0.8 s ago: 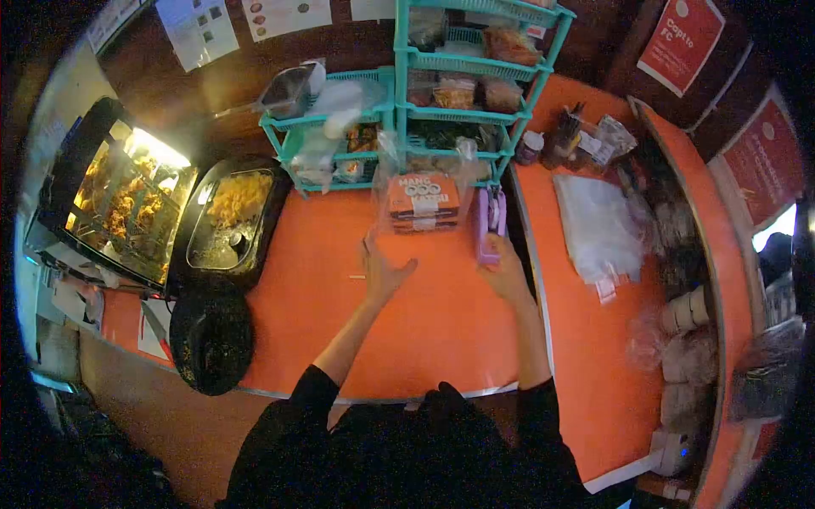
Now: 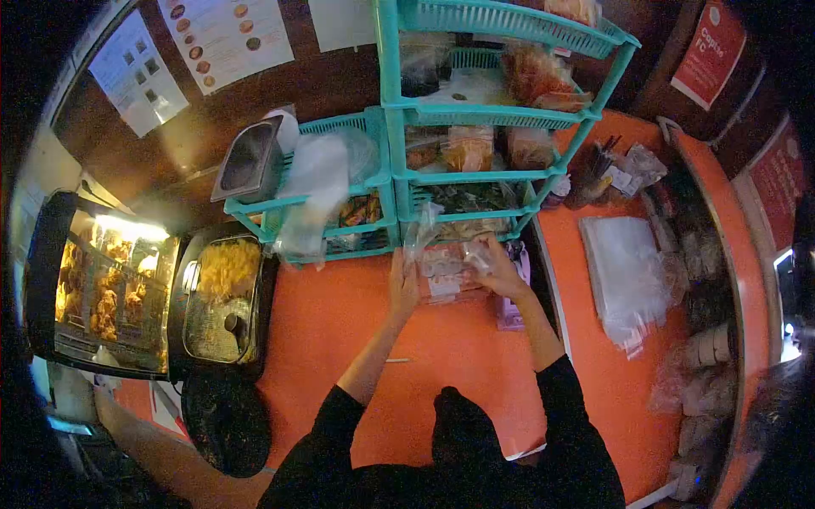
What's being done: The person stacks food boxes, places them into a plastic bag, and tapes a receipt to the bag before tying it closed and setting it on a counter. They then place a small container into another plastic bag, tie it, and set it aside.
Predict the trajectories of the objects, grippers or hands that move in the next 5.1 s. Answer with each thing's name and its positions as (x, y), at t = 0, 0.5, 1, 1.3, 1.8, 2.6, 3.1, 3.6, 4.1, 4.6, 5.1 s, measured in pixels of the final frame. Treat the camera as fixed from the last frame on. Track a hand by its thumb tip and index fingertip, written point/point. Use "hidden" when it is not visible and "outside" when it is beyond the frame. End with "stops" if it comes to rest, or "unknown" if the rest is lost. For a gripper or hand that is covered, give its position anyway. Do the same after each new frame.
clear plastic bag with stacked food boxes: (448, 268) (444, 266) (442, 272) (444, 273) (445, 268) (436, 273) (441, 287) (454, 415) (450, 407) (416, 411) (415, 418)
left hand: (416, 262)/(407, 244) (429, 293)/(420, 239) (388, 258)/(402, 250) (392, 254)/(403, 248) (427, 270)/(424, 244) (440, 279)/(434, 258) (436, 242)/(423, 247) (392, 376)/(382, 361) (423, 408)/(425, 400) (414, 402)/(410, 400) (417, 411)/(420, 396)
right hand: (468, 269)/(471, 236) (469, 265)/(471, 240) (494, 259)/(489, 246) (498, 258)/(495, 244) (462, 272)/(461, 247) (438, 272)/(429, 254) (460, 306)/(478, 277) (497, 397)/(479, 368) (531, 276)/(526, 278) (551, 179)/(556, 176) (589, 251)/(590, 246)

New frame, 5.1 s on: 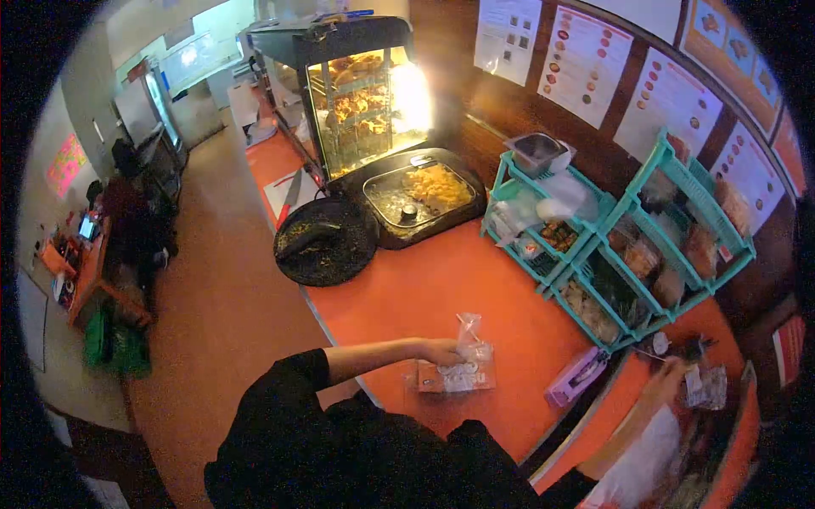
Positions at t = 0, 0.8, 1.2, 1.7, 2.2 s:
thin white tie: (651, 356) (432, 379) hidden hidden hidden
right hand: (654, 355)/(656, 358) (450, 370)/(460, 372) (471, 373)/(474, 374) (474, 374)/(477, 374) (468, 372)/(480, 360)

